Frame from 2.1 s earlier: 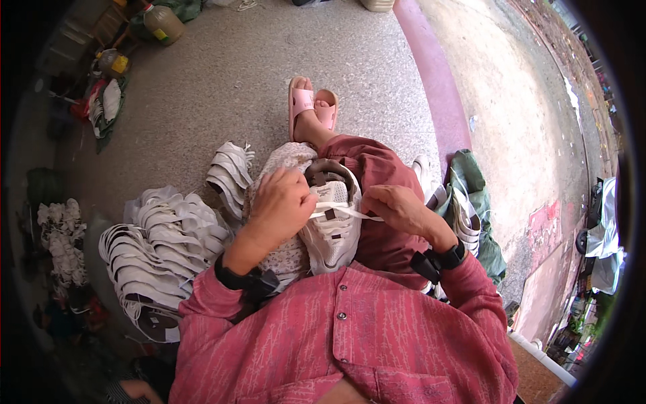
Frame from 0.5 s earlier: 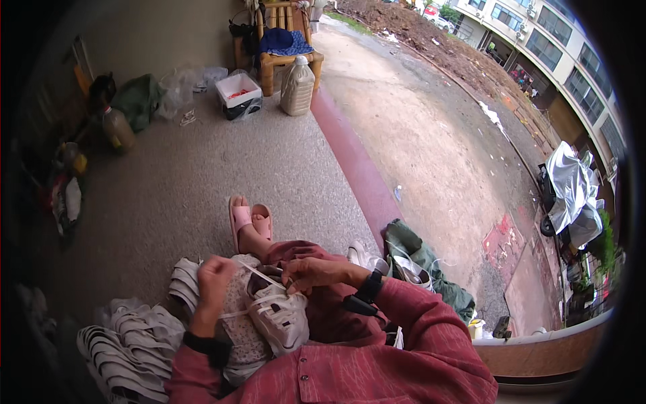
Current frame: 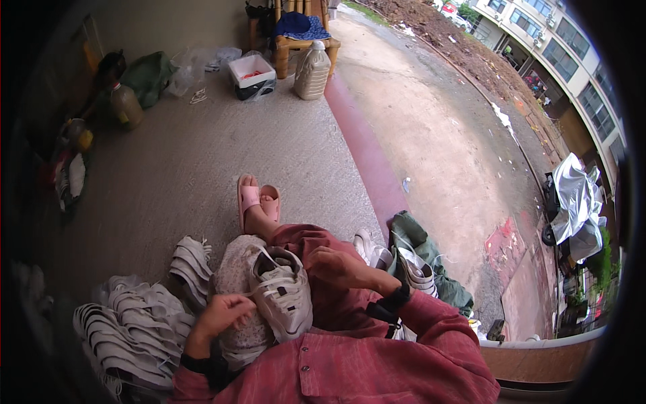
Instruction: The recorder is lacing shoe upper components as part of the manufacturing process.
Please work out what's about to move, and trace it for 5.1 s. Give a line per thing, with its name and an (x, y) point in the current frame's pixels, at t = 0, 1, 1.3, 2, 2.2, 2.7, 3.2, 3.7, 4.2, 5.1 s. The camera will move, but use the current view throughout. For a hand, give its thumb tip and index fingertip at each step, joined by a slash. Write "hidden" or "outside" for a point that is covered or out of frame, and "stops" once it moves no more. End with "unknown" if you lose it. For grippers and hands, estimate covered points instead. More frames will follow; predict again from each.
left hand: (249, 308)/(251, 305) (270, 290)/(260, 258) (278, 290)/(273, 261) (275, 276)/(274, 258) (281, 283)/(279, 260) (276, 293)/(274, 279) (278, 294)/(271, 283) (275, 295)/(268, 286) (271, 293)/(262, 287) (273, 295)/(266, 295)
right hand: (317, 274)/(307, 269) (311, 275)/(311, 270) (310, 276)/(308, 270) (302, 284)/(297, 278) (307, 286)/(299, 279) (307, 281)/(303, 272) (307, 285)/(308, 278) (302, 285)/(307, 274) (311, 278)/(307, 270) (306, 275)/(304, 268)

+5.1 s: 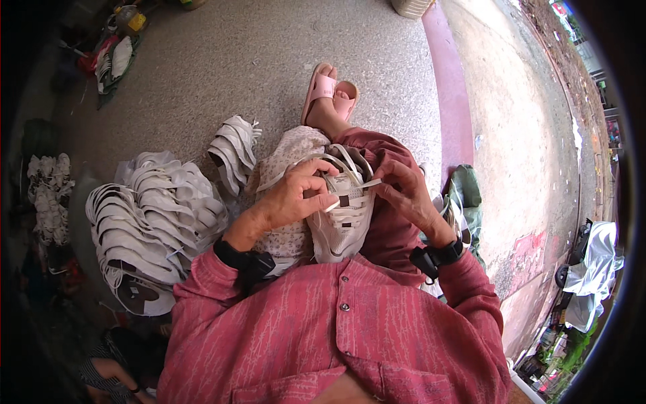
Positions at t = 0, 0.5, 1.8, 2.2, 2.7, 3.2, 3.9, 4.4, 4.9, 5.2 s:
white flat shoelace: (348, 192) (350, 196) (320, 187) (302, 184) (297, 195) (328, 195) (333, 199) (337, 197) (354, 193) (350, 193)
left hand: (331, 203)/(322, 200) (348, 180)/(348, 168) (205, 185)/(206, 188) (184, 174)/(188, 166) (164, 168)/(175, 164) (314, 187)/(315, 188) (323, 187)/(317, 187) (319, 185)/(315, 180) (334, 197)/(332, 188) (332, 198)/(317, 198)
right hand: (374, 191)/(374, 183) (374, 186)/(374, 192) (370, 181)/(369, 173) (358, 193)/(353, 183) (344, 198)/(344, 191) (339, 199)/(342, 192) (339, 189)/(332, 183) (340, 187)/(335, 180) (368, 154)/(366, 152) (404, 140)/(401, 140)

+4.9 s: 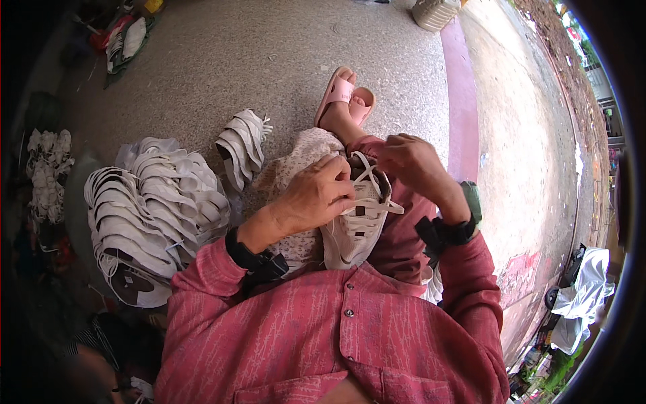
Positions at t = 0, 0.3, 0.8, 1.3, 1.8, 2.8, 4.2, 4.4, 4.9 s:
white flat shoelace: (369, 203) (364, 202) (364, 202) (361, 206) (362, 195) (360, 193) (359, 211) (353, 224) (360, 230)
left hand: (350, 205)/(348, 196) (348, 206)/(333, 204) (335, 214)/(327, 208) (336, 223)/(337, 209) (337, 217)/(336, 207) (345, 211)/(343, 194) (328, 232)/(333, 219) (323, 243)/(335, 224) (325, 254)/(340, 236)
right hand: (386, 165)/(384, 163) (420, 155)/(417, 154) (402, 219)/(392, 204) (386, 214)/(382, 204) (383, 214)/(378, 205) (373, 228)/(372, 214) (375, 222)/(386, 215) (367, 237)/(381, 230) (389, 249)/(388, 238)

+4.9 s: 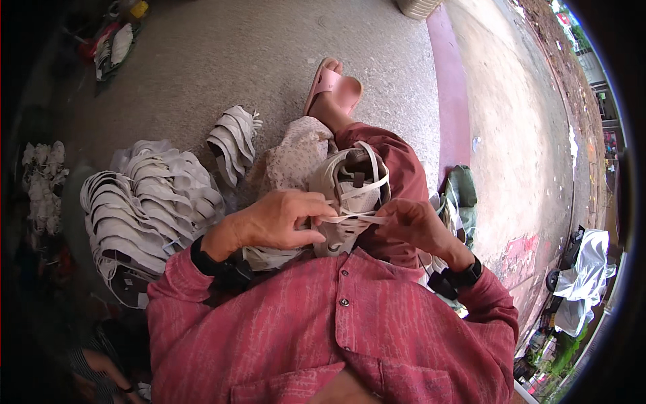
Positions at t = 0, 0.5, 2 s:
white shoe upper: (346, 202) (352, 198) (356, 213)
white flat shoelace: (352, 214) (370, 201) (382, 227)
left hand: (318, 240)/(333, 221) (352, 213)/(362, 201) (353, 146)/(367, 151)
right hand: (382, 232)/(381, 221) (387, 213)/(391, 207) (389, 190)/(378, 155)

